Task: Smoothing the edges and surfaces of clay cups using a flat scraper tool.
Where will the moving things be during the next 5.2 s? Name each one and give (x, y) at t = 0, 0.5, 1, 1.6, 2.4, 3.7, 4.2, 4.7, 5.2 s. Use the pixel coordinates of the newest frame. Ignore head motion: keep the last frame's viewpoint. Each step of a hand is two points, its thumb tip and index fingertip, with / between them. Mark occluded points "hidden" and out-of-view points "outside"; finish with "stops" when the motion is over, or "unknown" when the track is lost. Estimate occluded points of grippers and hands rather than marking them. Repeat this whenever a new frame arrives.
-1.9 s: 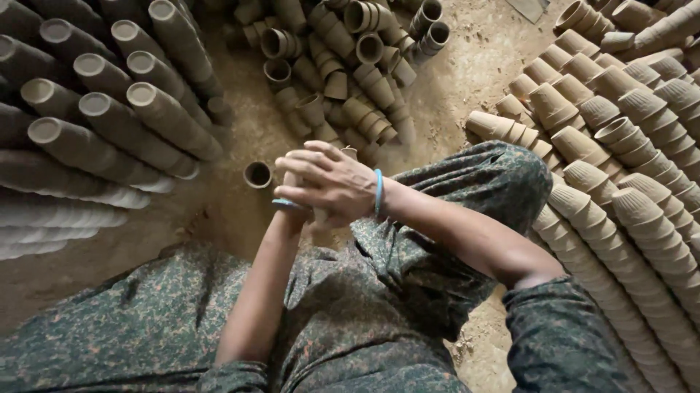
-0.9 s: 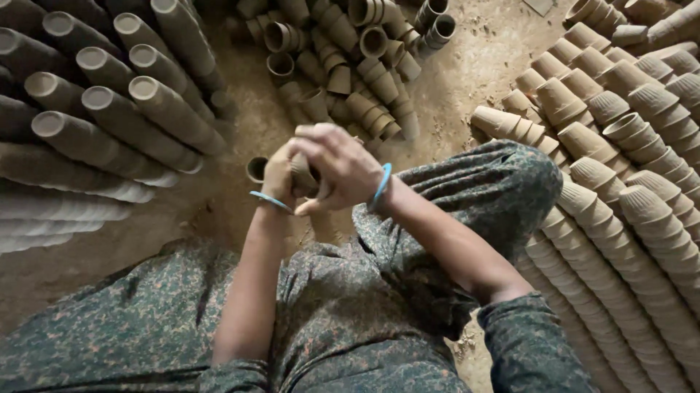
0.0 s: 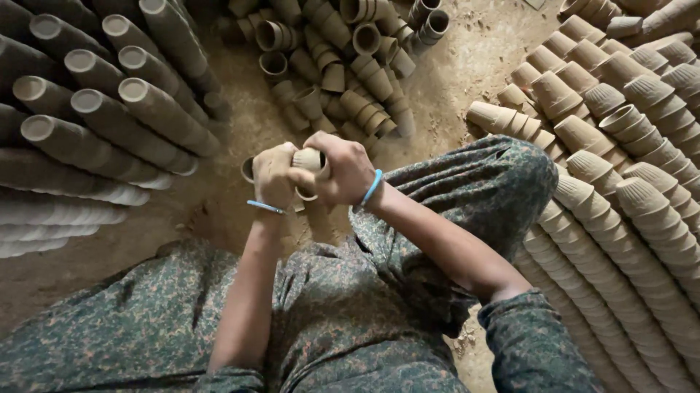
ribbed clay cup: (308, 163) (308, 161) (310, 172) (305, 168) (316, 160) (279, 126) (281, 127) (281, 127) (278, 138)
flat scraper sheet: (324, 170) (323, 163) (338, 182) (339, 161) (307, 108) (301, 117) (302, 116) (305, 119) (307, 122)
left hand: (298, 150)/(298, 154) (294, 144)/(294, 157) (288, 146)/(290, 156) (296, 159)/(300, 155) (289, 137)/(321, 139) (277, 134)/(272, 134) (280, 135)/(276, 135) (275, 137)/(272, 136) (251, 134)/(283, 120)
right hand: (292, 177)/(305, 147) (300, 150)/(307, 149) (300, 135)/(293, 155) (304, 117)/(320, 134) (313, 106)/(316, 98) (315, 157)/(306, 113) (313, 152)/(307, 110) (311, 149)/(302, 101) (328, 138)/(307, 107)

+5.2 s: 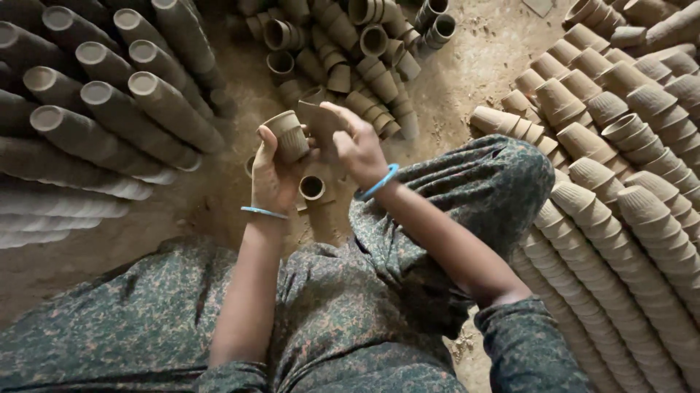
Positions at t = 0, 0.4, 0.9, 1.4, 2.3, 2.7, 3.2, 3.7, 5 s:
ribbed clay cup: (288, 136) (283, 140) (270, 134) (271, 134) (278, 131) (281, 131) (279, 130) (275, 129) (286, 157)
flat scraper sheet: (317, 122) (292, 114) (377, 150) (555, 379) outside outside hidden hidden (312, 153)
left hand: (261, 132)/(293, 120) (273, 141)/(276, 122) (237, 132)/(273, 112) (238, 128)/(274, 110) (241, 122)/(282, 117) (236, 126)/(284, 121) (243, 125)/(286, 116) (237, 121)/(282, 117) (247, 133)/(280, 140)
right hand: (337, 139)/(318, 108) (307, 153)/(298, 113) (399, 141)/(395, 123) (564, 347)/(553, 353) (521, 249)/(515, 253) (520, 240)/(513, 243) (510, 275)/(502, 272) outside/(540, 378) (337, 173)/(323, 144)

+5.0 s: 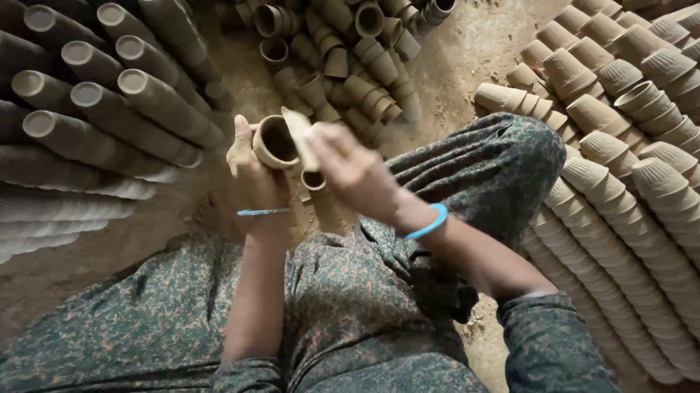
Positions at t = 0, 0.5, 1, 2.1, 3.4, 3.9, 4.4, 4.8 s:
ribbed clay cup: (276, 143) (269, 147) (267, 142) (283, 150) (252, 134) (258, 117) (274, 113) (296, 110)
flat scraper sheet: (300, 136) (282, 134) (279, 141) (287, 123) (299, 158) (341, 105) (296, 97) (302, 87)
left hand: (233, 119)/(268, 125) (228, 122)/(266, 127) (230, 120)/(264, 122) (242, 122)/(268, 128) (197, 121)/(237, 130) (216, 112)/(274, 110) (257, 121)/(283, 105) (296, 127)/(280, 121)
right hand: (328, 157)/(311, 127) (313, 169)/(294, 135) (309, 171)/(288, 144) (317, 163)/(296, 129) (328, 177)/(313, 147) (358, 126)/(352, 87) (304, 145)/(288, 103) (325, 124)/(303, 85)

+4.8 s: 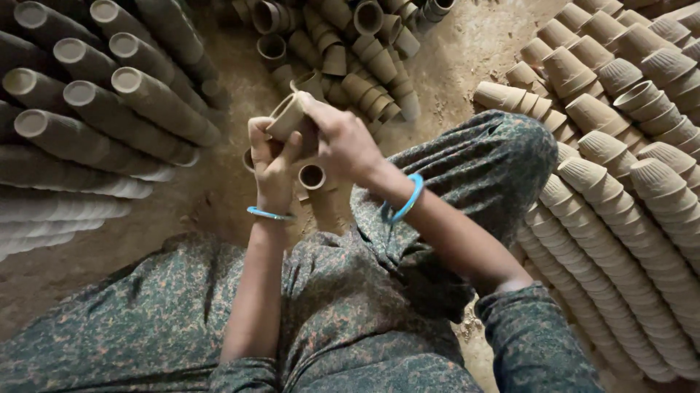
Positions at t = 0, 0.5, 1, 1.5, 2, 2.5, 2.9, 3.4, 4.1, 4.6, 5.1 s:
ribbed clay cup: (288, 120) (293, 127) (289, 133) (315, 164) (216, 80) (213, 86) (211, 90) stops
ribbed clay cup: (312, 177) (312, 177) (312, 177) (312, 177) (312, 177) (312, 177) (312, 177) (300, 164) (274, 137) (282, 144) (280, 155)
flat scraper sheet: (297, 94) (304, 103) (308, 122) (344, 121) (336, 96) (321, 55) (318, 49) (328, 64) (328, 80) (305, 123) (282, 147)
left hand: (293, 133)/(277, 128) (304, 147)/(293, 143) (299, 149)/(290, 139) (310, 186)/(307, 136) (218, 82)/(199, 63) (210, 82)/(209, 80) (217, 72)/(214, 66) (323, 183)/(323, 154) (244, 137)/(261, 124) (250, 131)/(270, 130) (256, 131)/(282, 123)
right hand: (321, 130)/(299, 91) (321, 136)/(304, 97) (324, 148)/(307, 110) (359, 137)/(340, 129) (376, 95)/(335, 84) (361, 60)/(319, 44) (363, 56)/(315, 37) (367, 67)/(326, 51) (349, 84)/(320, 59) (328, 134)/(306, 101) (309, 172)/(287, 138)

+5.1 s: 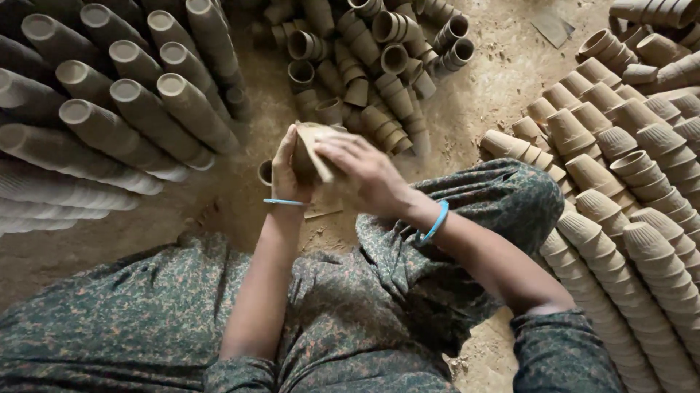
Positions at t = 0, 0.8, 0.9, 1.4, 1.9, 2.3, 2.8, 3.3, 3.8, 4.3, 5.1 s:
ribbed clay cup: (305, 156) (334, 172) (327, 159) (329, 154) (330, 163) (330, 167) (328, 160) (326, 163) (340, 170) (335, 126) (319, 121)
flat scraper sheet: (318, 147) (344, 130) (360, 138) (354, 163) (358, 174) (353, 179) (347, 165) (342, 170) (372, 164) (372, 144) (333, 101)
left hand: (291, 129)/(315, 127) (321, 144)/(336, 154) (308, 139)/(326, 144) (320, 141)/(330, 149) (317, 135)/(323, 146) (316, 135)/(317, 153) (316, 136)/(320, 154) (317, 136)/(324, 151) (325, 145)/(328, 148) (331, 132)/(321, 106) (323, 147)/(331, 142)
right hand: (337, 175)/(325, 140) (332, 126)/(335, 126) (339, 125)/(347, 112) (325, 178)/(335, 132) (331, 148)/(330, 145) (327, 156)/(328, 145) (322, 181)/(332, 145) (323, 181)/(332, 143) (338, 140)/(325, 153) (377, 102)/(348, 106) (340, 136)/(337, 106)

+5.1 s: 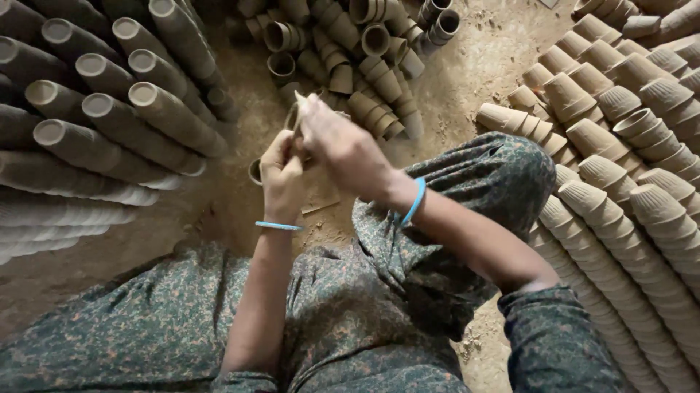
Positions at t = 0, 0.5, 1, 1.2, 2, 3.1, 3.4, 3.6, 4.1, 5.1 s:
ribbed clay cup: (297, 123) (318, 139) (291, 119) (293, 123) (295, 137) (271, 142) (260, 123) (265, 140) (258, 128) (275, 161)
flat scraper sheet: (302, 104) (311, 110) (321, 122) (304, 107) (313, 107) (287, 106) (287, 128) (295, 111) (290, 129) (286, 131)
left hand: (301, 150)/(308, 144) (312, 160)/(317, 159) (293, 145)/(299, 142) (298, 145)/(303, 146) (292, 141)/(277, 111) (272, 158)/(265, 111) (276, 146)/(249, 104) (267, 158)/(260, 112) (258, 150)/(252, 113) (285, 179)/(292, 149)
right hand: (314, 138)/(307, 108) (319, 103)/(313, 118) (311, 152)/(304, 121) (306, 140)/(302, 113) (321, 104)/(309, 111) (314, 148)/(283, 123) (312, 168)/(275, 145) (317, 151)/(281, 130) (316, 165)/(283, 141) (306, 176)/(273, 150)

